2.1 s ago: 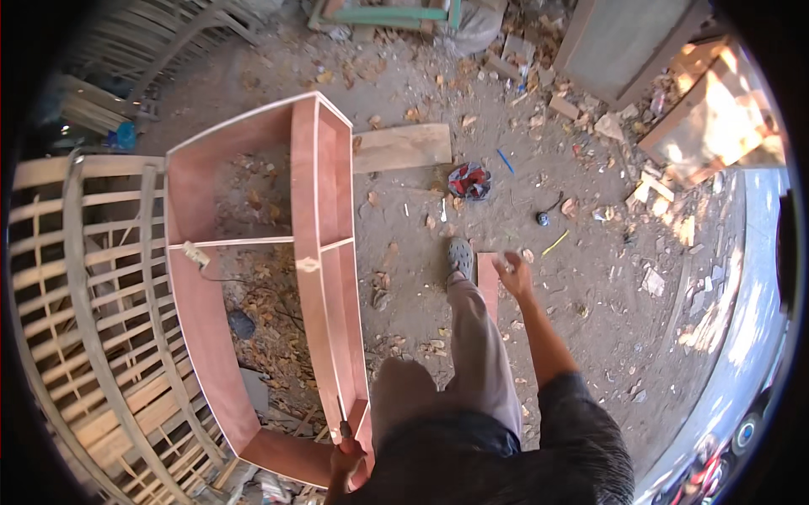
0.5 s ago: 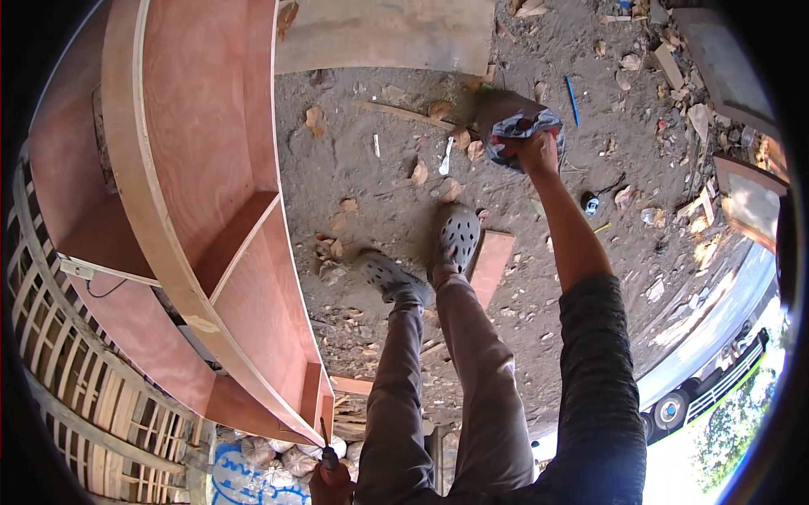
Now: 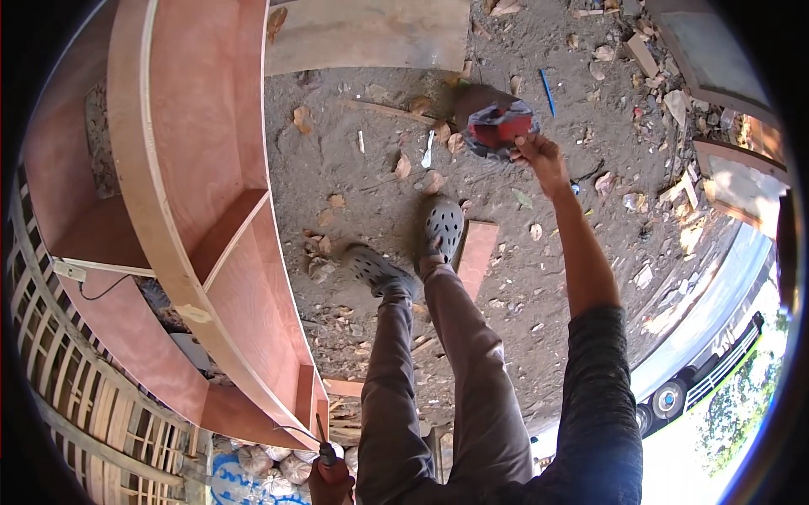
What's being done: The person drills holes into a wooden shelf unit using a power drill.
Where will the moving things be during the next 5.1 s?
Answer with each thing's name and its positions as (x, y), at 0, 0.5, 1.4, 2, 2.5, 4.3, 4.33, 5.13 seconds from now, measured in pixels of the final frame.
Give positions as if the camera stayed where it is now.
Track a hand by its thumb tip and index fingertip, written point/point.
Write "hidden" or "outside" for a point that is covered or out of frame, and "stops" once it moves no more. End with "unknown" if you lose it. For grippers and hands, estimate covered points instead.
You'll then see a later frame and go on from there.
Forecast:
orange power drill: (331, 470) outside outside outside outside outside outside outside
left hand: (347, 476)/(325, 452) outside outside outside outside outside outside outside
right hand: (516, 138)/(512, 140) (438, 487)/(430, 479) outside outside outside outside outside outside

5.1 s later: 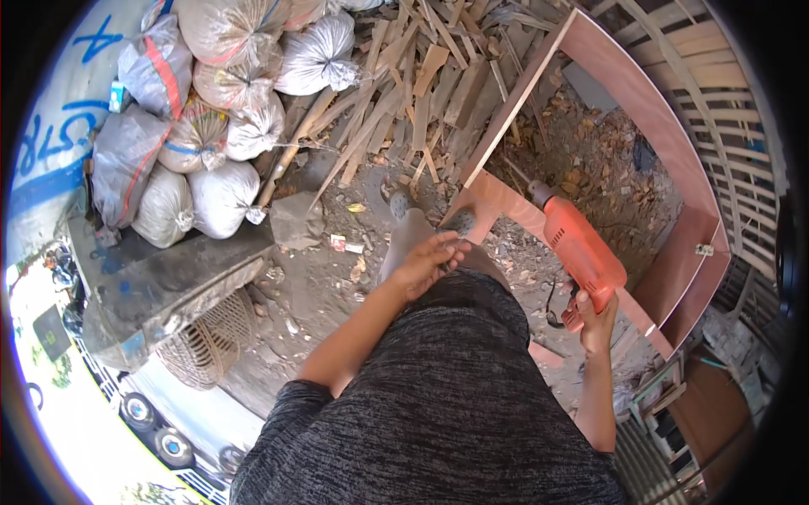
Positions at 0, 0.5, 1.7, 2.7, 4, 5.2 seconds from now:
orange power drill: (583, 252) (542, 181) (541, 152) (515, 159) (513, 155) (457, 102)
left hand: (452, 249)/(459, 237) (403, 163)/(411, 159) (446, 154)/(452, 161) (447, 164)/(454, 162) (448, 161)/(452, 162) (452, 160)/(457, 162)
right hand: (583, 291)/(580, 275) (548, 216)/(555, 198) (548, 162)/(560, 157) (520, 162)/(530, 160) (516, 161)/(528, 159) (455, 85)/(465, 69)

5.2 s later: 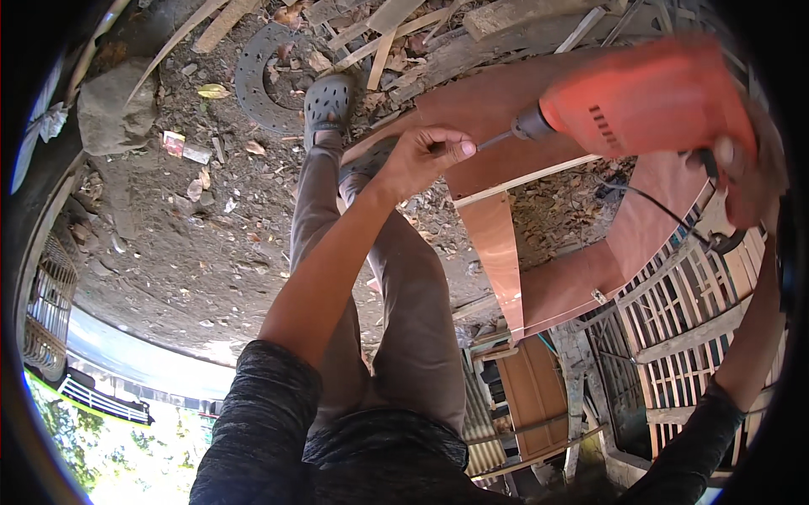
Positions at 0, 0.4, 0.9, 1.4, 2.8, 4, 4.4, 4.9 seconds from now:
orange power drill: (638, 101) (564, 45) (512, 54) (499, 61) (493, 61) (479, 48) stops
small dark screw: (475, 150) (493, 155) (506, 161) (507, 168) (507, 167) (478, 149) stops
left hand: (488, 148)/(488, 146) (503, 162)/(498, 156) (509, 166)/(504, 162) (509, 173)/(502, 169) (507, 171)/(502, 167) (494, 26)/(485, 24) (494, 26)/(487, 29) (488, 24)/(483, 26)
right hand: (723, 151)/(714, 95) (654, 55)/outside (589, 20)/outside (568, 17)/(543, 3) (563, 14)/outside (532, 9)/outside (528, 13)/outside (523, 15)/(471, 1)

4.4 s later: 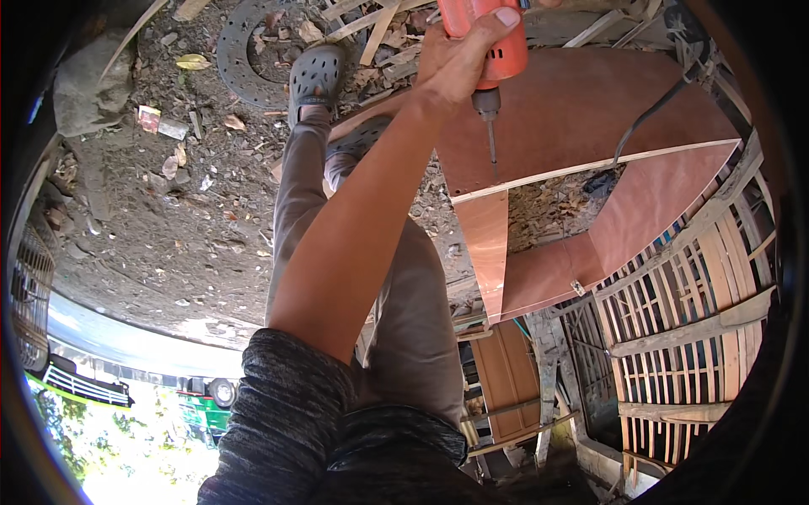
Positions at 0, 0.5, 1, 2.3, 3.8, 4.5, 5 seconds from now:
orange power drill: (488, 35) (485, 37) (486, 42) (489, 47) (481, 53) (483, 52) (475, 53)
left hand: (512, 14)/(495, 15) (505, 11)/(491, 11) (508, 23)/(495, 29) (518, 37)/(502, 43) (506, 42)/(493, 46) (508, 45)/(490, 47) (502, 44)/(488, 56)
right hand: (567, 11)/outside (561, 12)/outside (558, 11)/outside (563, 24)/outside (567, 36)/outside (558, 31)/outside (555, 56)/(496, 3)

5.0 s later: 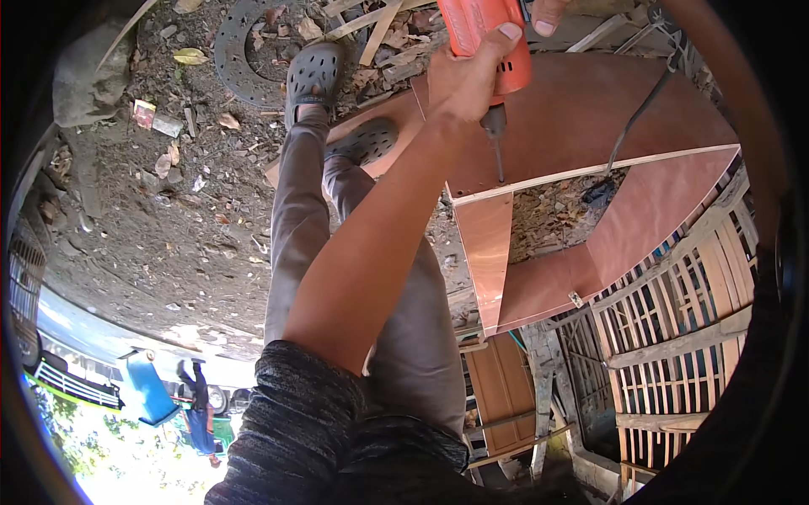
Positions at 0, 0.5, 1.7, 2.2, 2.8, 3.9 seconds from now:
orange power drill: (487, 42) (435, 6) (478, 361) (493, 373) (604, 314) (560, 316)
left hand: (516, 32)/(498, 49) outside (449, 383)/(463, 331) (465, 390)/(487, 327) (373, 119)/(403, 108) (369, 109)/(410, 88)
right hand: (574, 43)/outside (671, 180)/(692, 157) (488, 406)/(497, 357) (491, 412)/(499, 345) (597, 374)/(602, 332) (548, 371)/(556, 327)

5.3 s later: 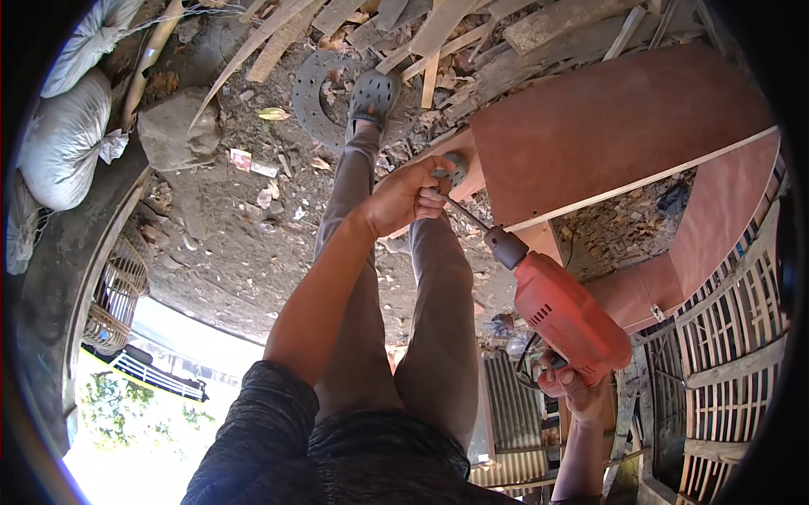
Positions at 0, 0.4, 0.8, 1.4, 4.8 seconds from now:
small dark screw: (441, 193) (442, 195) (443, 195) (449, 188) (521, 155)
left hand: (436, 184)/(453, 173) (438, 183)/(452, 170) (437, 183)/(451, 170) (452, 182)/(451, 155) (523, 164)/(520, 160)

